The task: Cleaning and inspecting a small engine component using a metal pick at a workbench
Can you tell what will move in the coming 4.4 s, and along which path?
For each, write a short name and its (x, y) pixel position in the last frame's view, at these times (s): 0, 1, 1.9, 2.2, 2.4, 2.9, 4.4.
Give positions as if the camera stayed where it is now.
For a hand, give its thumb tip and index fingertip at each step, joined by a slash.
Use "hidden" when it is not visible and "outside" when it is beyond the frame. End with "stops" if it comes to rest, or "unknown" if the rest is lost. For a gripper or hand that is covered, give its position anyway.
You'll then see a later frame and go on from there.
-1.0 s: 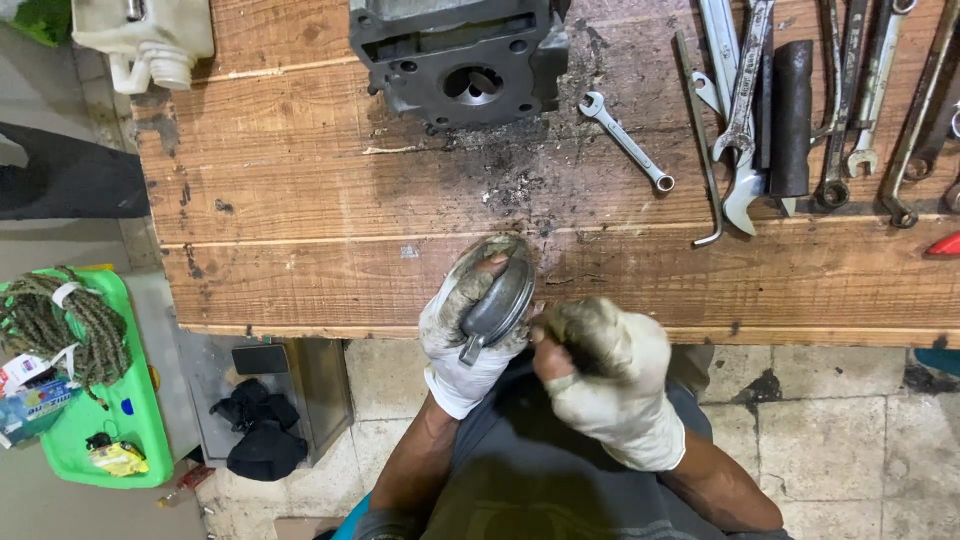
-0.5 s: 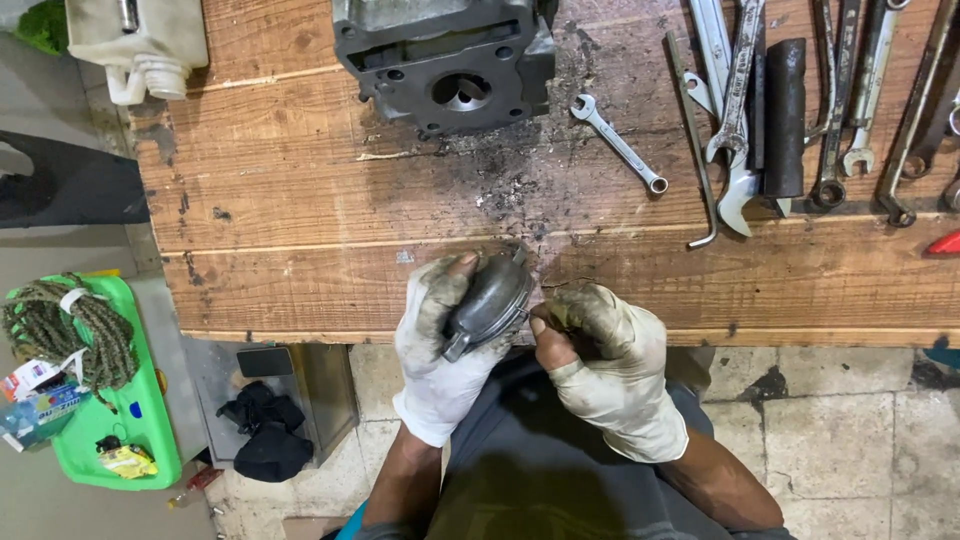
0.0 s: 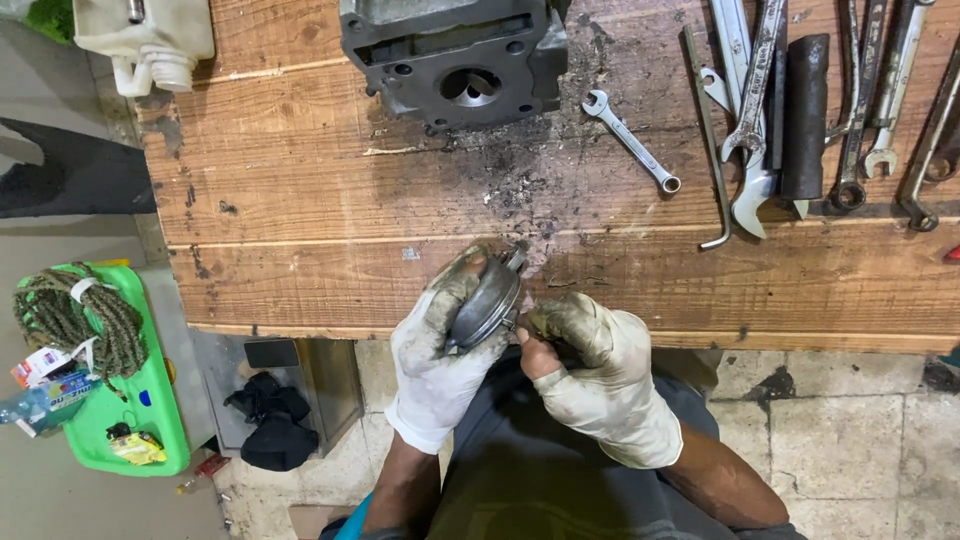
round grey metal engine cover: (487, 303) (515, 296) (518, 302) (526, 301) (531, 298) (541, 298) (545, 293)
thin metal pick: (518, 324) (547, 310) (562, 288) (565, 287) (570, 291) (577, 301) (573, 311)
left hand: (503, 312)/(479, 271) (534, 311)/(506, 269) (539, 302)/(511, 272) (542, 296)/(519, 271) (550, 294)/(528, 273) (555, 297)/(542, 270) (563, 292)/(542, 264)
right hand: (523, 324)/(532, 333) (557, 316)/(561, 323) (571, 284)/(575, 294) (575, 285)/(579, 292) (578, 287)/(581, 300) (579, 306)/(589, 311) (573, 322)/(580, 325)

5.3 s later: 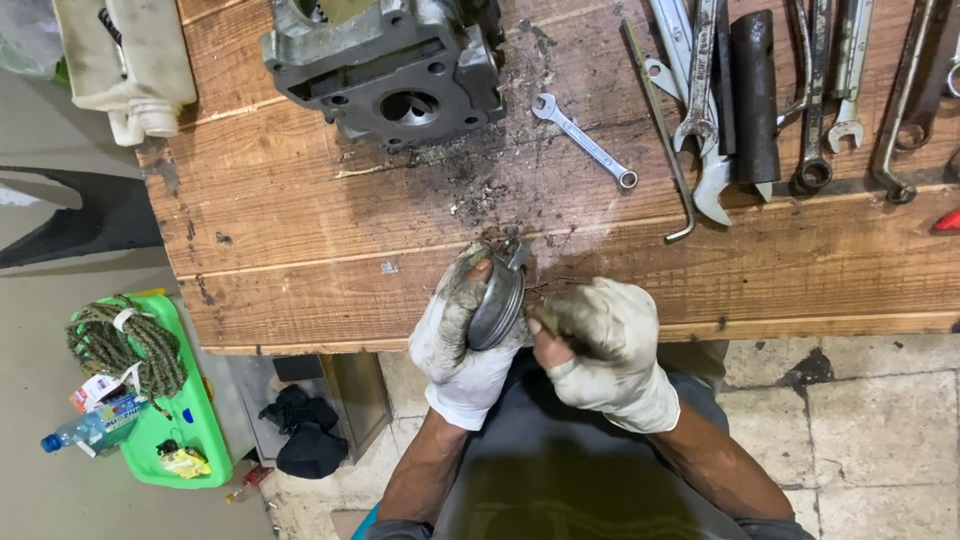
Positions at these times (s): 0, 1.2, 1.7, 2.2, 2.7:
thin metal pick: (531, 312) (524, 339) (532, 296) (526, 299) (517, 332)
left hand: (525, 305)/(487, 273) (517, 294)/(493, 279) (514, 303)/(486, 276) (504, 299)/(475, 278) (511, 305)/(481, 282)
right hand: (529, 318)/(538, 325) (529, 351)/(533, 342) (536, 305)/(538, 301) (528, 312)/(531, 318) (521, 344)/(525, 338)

